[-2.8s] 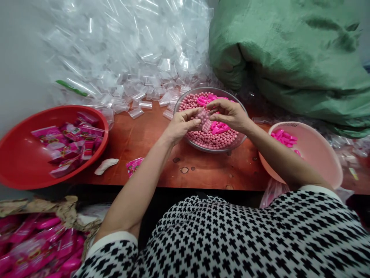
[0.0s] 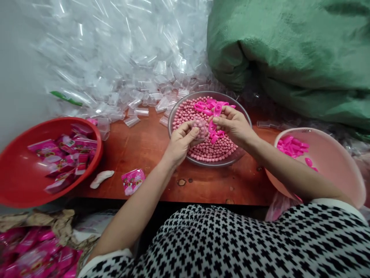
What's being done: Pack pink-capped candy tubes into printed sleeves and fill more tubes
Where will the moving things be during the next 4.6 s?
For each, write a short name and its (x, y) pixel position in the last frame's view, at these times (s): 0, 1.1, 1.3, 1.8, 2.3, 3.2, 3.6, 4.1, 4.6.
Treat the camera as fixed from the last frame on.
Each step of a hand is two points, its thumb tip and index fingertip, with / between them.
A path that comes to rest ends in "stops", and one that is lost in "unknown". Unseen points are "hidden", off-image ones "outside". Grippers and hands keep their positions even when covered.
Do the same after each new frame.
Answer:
clear candy tube: (200, 129) (200, 151) (197, 144) (190, 143) (189, 143) (179, 143) (176, 144) (182, 148) (164, 136)
pink flip cap: (216, 117) (211, 148) (208, 143) (195, 139) (194, 140) (182, 132) (177, 136) (186, 139) (165, 125)
left hand: (204, 128)/(200, 126) (207, 140)/(206, 137) (201, 140)/(205, 135) (202, 141)/(205, 131) (202, 141)/(206, 132) (188, 134)/(192, 125) (186, 135)/(190, 127) (195, 140)/(197, 130) (170, 129)/(173, 118)
right hand: (209, 121)/(213, 114) (211, 150)/(208, 141) (210, 145)/(210, 137) (205, 137)/(201, 133) (207, 139)/(205, 139) (209, 141)/(208, 121) (209, 135)/(206, 126) (191, 130)/(190, 139) (170, 111)/(174, 124)

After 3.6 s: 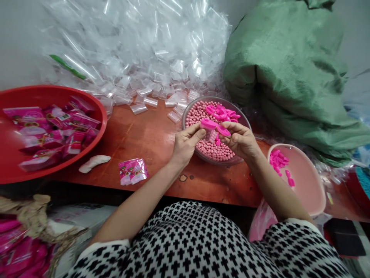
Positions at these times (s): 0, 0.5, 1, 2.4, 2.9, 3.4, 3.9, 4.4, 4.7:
clear candy tube: (210, 134) (212, 137) (197, 124) (148, 129) stops
clear candy tube: hidden hidden hidden (217, 132) (217, 130) (220, 134) (219, 137) (221, 135) (224, 141)
pink flip cap: (213, 126) (217, 131) (200, 114) (153, 124) stops
pink flip cap: hidden hidden hidden hidden (229, 127) (225, 132) (223, 136) (227, 129) (228, 133)
left hand: (210, 130)/(209, 124) (211, 136)/(215, 128) (196, 122)/(195, 113) (216, 136)/(218, 125) (219, 132)/(217, 128) (219, 137)/(223, 131) (219, 140)/(224, 138) (219, 132)/(220, 125) (221, 138)/(224, 132)
right hand: (232, 132)/(223, 126) (216, 126)/(208, 135) (205, 105)/(196, 119) unknown

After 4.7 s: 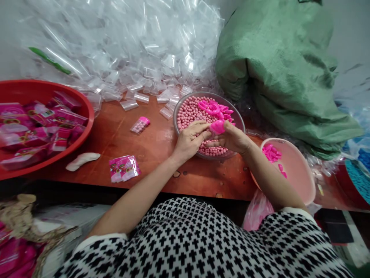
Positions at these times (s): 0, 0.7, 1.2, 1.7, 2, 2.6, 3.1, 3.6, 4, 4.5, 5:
clear candy tube: (213, 134) (188, 118) (150, 127) stops
clear candy tube: hidden hidden (195, 125) (202, 121) (198, 129) (211, 122) (210, 123) (212, 127) (210, 125) (216, 131) (211, 132)
pink flip cap: (217, 127) (189, 108) (154, 123) stops
pink flip cap: hidden hidden hidden hidden hidden hidden (223, 115) (216, 125) (213, 122) (221, 124) (215, 126)
left hand: (211, 133)/(215, 127) (185, 118)/(184, 107) (159, 122)/(159, 115) (198, 124)/(200, 114) (195, 124)/(199, 118) (209, 121)/(208, 113) (215, 125)/(214, 120) (213, 130)/(217, 125) (212, 127)/(214, 121) (215, 128)/(217, 120) (210, 127)/(216, 123)
right hand: (224, 121)/(213, 130) (213, 107)/(205, 115) (197, 130)/(197, 122) (202, 124)/(207, 126) (197, 138)/(199, 134) unknown

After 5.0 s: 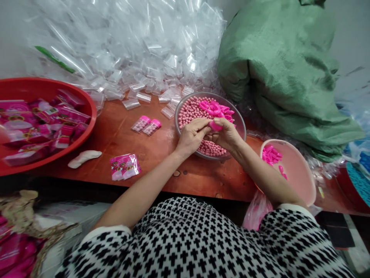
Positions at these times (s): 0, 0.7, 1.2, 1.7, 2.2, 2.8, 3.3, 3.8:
clear candy tube: (212, 132) (146, 120) (144, 124) stops
clear candy tube: hidden (202, 123) (207, 118) (211, 125) (214, 124) (211, 127) (211, 126) (216, 128)
pink flip cap: (216, 126) (151, 117) (152, 120) stops
pink flip cap: hidden hidden hidden hidden (222, 121) (216, 126) (215, 124) (222, 122)
left hand: (211, 128)/(217, 124) (161, 113)/(161, 109) (206, 121)/(209, 120) (213, 126)/(209, 123) (212, 128)/(216, 123) (212, 130)/(216, 124) (210, 126)/(213, 121) (212, 126)/(214, 120)
right hand: (213, 119)/(209, 123) (206, 125)/(206, 122) (208, 119)/(213, 119) (219, 134)/(219, 136) (222, 126)/(222, 117) (215, 131)/(218, 129) (215, 131)/(214, 122) (233, 114)/(220, 120)

